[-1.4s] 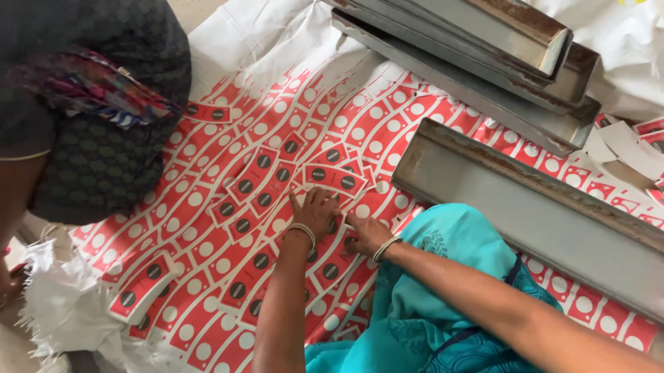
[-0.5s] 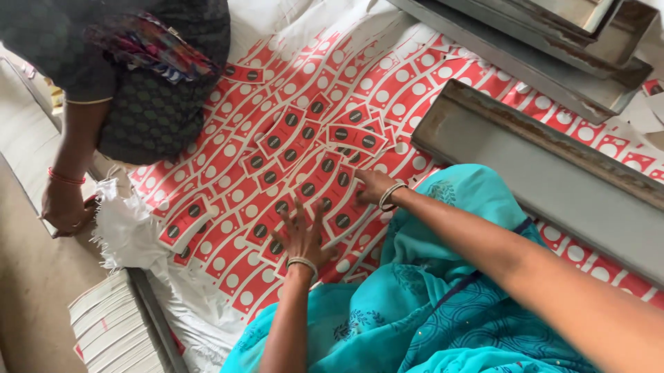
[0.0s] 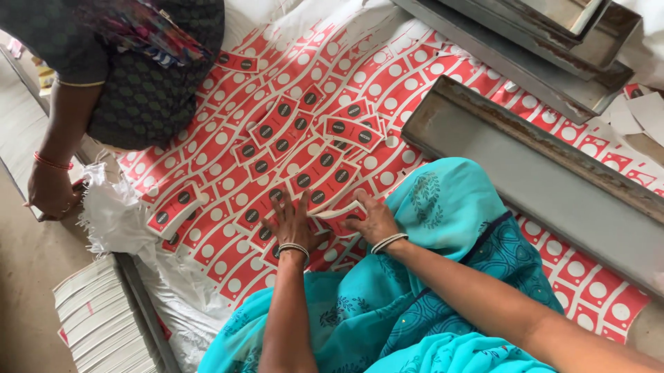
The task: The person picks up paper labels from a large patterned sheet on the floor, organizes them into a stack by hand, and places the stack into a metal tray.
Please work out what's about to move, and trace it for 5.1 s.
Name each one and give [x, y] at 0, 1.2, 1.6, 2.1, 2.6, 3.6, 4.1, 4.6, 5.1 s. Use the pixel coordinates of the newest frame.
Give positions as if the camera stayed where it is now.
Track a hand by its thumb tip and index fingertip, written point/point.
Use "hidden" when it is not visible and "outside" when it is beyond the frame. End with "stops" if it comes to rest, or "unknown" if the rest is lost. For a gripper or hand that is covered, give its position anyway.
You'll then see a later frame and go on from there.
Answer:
small stack of red paper labels: [340, 216] [461, 142] [471, 154] stops
thick stack of red paper labels: [314, 170] [314, 170] [314, 170] [314, 170] [314, 170] [314, 170] [289, 130] [291, 107] [289, 103]
long bundle of joined red paper labels: [332, 186] [332, 186] [332, 186] [292, 196] [292, 194] [303, 193] [309, 184] [314, 156] [309, 141]
left hand: [332, 239]/[306, 192] [326, 218]/[285, 183] [250, 221]/[230, 225] [257, 233]/[251, 239] [294, 212]/[280, 189] [292, 198]/[274, 187] [291, 193]/[280, 193] [311, 178]/[291, 170] [302, 151]/[291, 165]
right hand: [342, 224]/[354, 193] [474, 141]/[485, 135] [435, 157]/[437, 150] [297, 218]/[309, 215] [309, 229]/[317, 206] [311, 235]/[317, 216] [329, 185]/[348, 184] [317, 182]/[328, 169] [311, 177]/[322, 167]

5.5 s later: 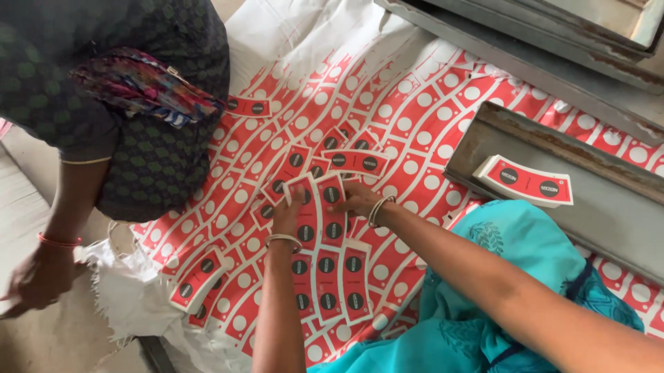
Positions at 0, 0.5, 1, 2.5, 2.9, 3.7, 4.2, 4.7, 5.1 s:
thick stack of red paper labels: [303, 210] [304, 206] [319, 209] [291, 213] [257, 226] [251, 234] [235, 260] [206, 311] [206, 354]
long bundle of joined red paper labels: [332, 238] [334, 242] [336, 250] [341, 244] [343, 248] stops
left hand: [302, 189]/[303, 194] [315, 177]/[305, 198] [305, 191]/[308, 200] [310, 211]/[283, 210] [264, 216]/[257, 217] [258, 229]/[245, 239] [249, 259]/[244, 262] [223, 295]/[217, 293] [230, 332]/[216, 337]
right hand: [331, 208]/[329, 192] [333, 212]/[325, 190] [330, 225]/[332, 213] [352, 210]/[350, 188] [358, 212]/[356, 189] [321, 275]/[304, 250] [321, 274]/[306, 249] [320, 274]/[312, 256] [321, 276]/[312, 259]

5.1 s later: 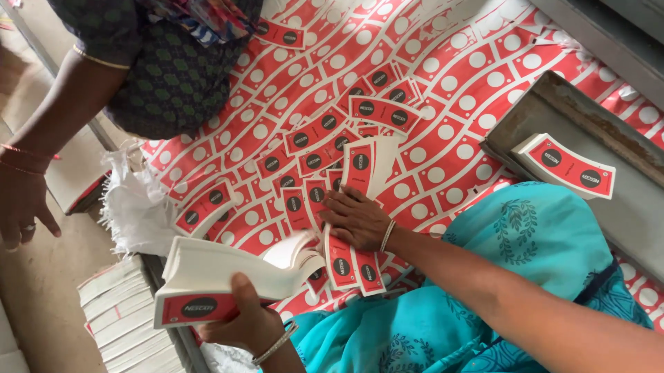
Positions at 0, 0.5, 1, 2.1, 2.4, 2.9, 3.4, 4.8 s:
thick stack of red paper labels: [220, 285] [234, 229] [222, 231] [251, 235] [220, 242] [179, 296] outside [386, 317]
long bundle of joined red paper labels: [351, 209] [351, 209] [351, 209] [351, 209] [351, 209] [352, 233] [374, 235] [376, 233]
left hand: [238, 271]/[221, 274] [246, 227]/[239, 225] [238, 220]/[229, 221] [280, 240]/[262, 239] [241, 229]/[227, 233] [189, 271]/[174, 282] outside [454, 323]/[392, 297]
right hand: [330, 232]/[323, 213] [328, 230]/[322, 213] [331, 227]/[327, 212] [329, 283]/[317, 256] [332, 290]/[317, 263] [307, 263]/[318, 257] [319, 244]/[320, 229] outside

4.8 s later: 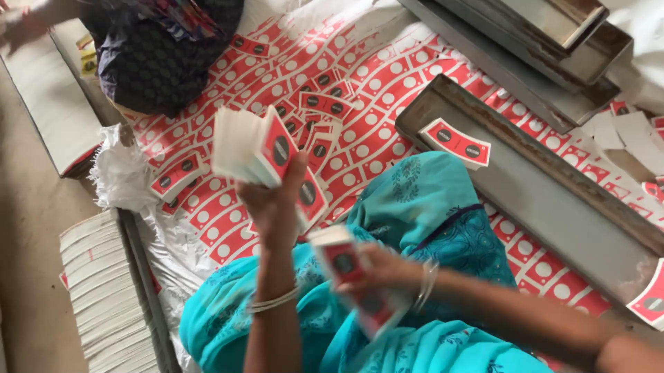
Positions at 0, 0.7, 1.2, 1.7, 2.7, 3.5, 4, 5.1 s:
thick stack of red paper labels: [259, 150] [366, 237] [489, 171] [524, 204] [512, 200] [506, 204] stops
left hand: [297, 159]/[266, 144] [346, 214]/[362, 203] [437, 185]/[424, 162] [440, 211]/[438, 184] [473, 197]/[499, 185] [471, 209]/[494, 198] [480, 206]/[483, 204] [489, 217]/[526, 172]
right hand: [344, 292]/[338, 276] [368, 256]/[331, 232] [478, 204]/[505, 163] [523, 225]/[533, 185] [516, 233]/[523, 193] [518, 225]/[522, 192] [515, 234]/[522, 196] [498, 228]/[518, 194]

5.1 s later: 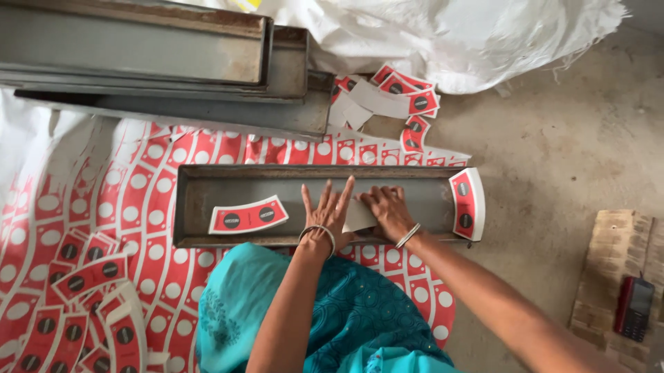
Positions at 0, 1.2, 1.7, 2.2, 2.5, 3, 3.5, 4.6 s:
small stack of red paper labels: [248, 217] [248, 217] [248, 217] [269, 200] [264, 201] [269, 203] [268, 200] [364, 177]
thick stack of red paper labels: [359, 214] [355, 203] [368, 207] [354, 200] [356, 195] [457, 176] [455, 168] [457, 185]
left hand: [351, 239]/[350, 179] [335, 226]/[335, 173] [355, 226]/[349, 191] [264, 206]/[255, 174] [254, 213]/[251, 188] [262, 221]/[255, 188] [267, 212]/[253, 190] [317, 233]/[319, 220]
right hand: [366, 231]/[358, 194] [365, 223]/[361, 186] [394, 217]/[386, 188] [377, 214]/[367, 176] [371, 211]/[368, 177] [443, 190]/[483, 180] [439, 184]/[489, 162] [354, 188]/[349, 171]

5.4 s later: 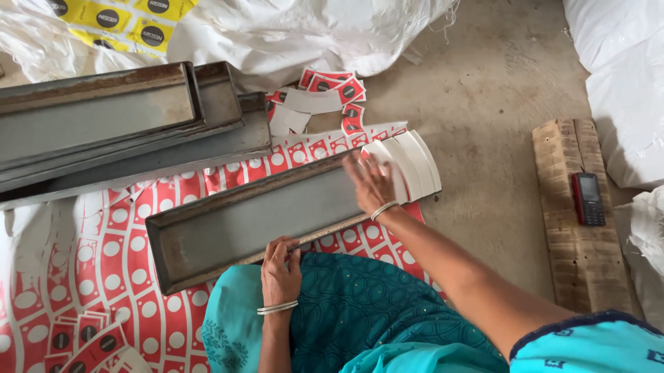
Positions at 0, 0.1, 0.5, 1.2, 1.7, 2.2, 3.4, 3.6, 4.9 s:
left hand: [296, 250]/[295, 244] [296, 250]/[297, 243] [294, 250]/[295, 244] [292, 255]/[293, 251] [290, 259]/[291, 252] [272, 343]/[249, 322] outside outside outside
right hand: [365, 185]/[353, 159] [364, 184]/[350, 166] [374, 182]/[367, 168] [381, 184]/[395, 147] [396, 162]/[420, 140] [329, 199]/[333, 164] outside outside outside

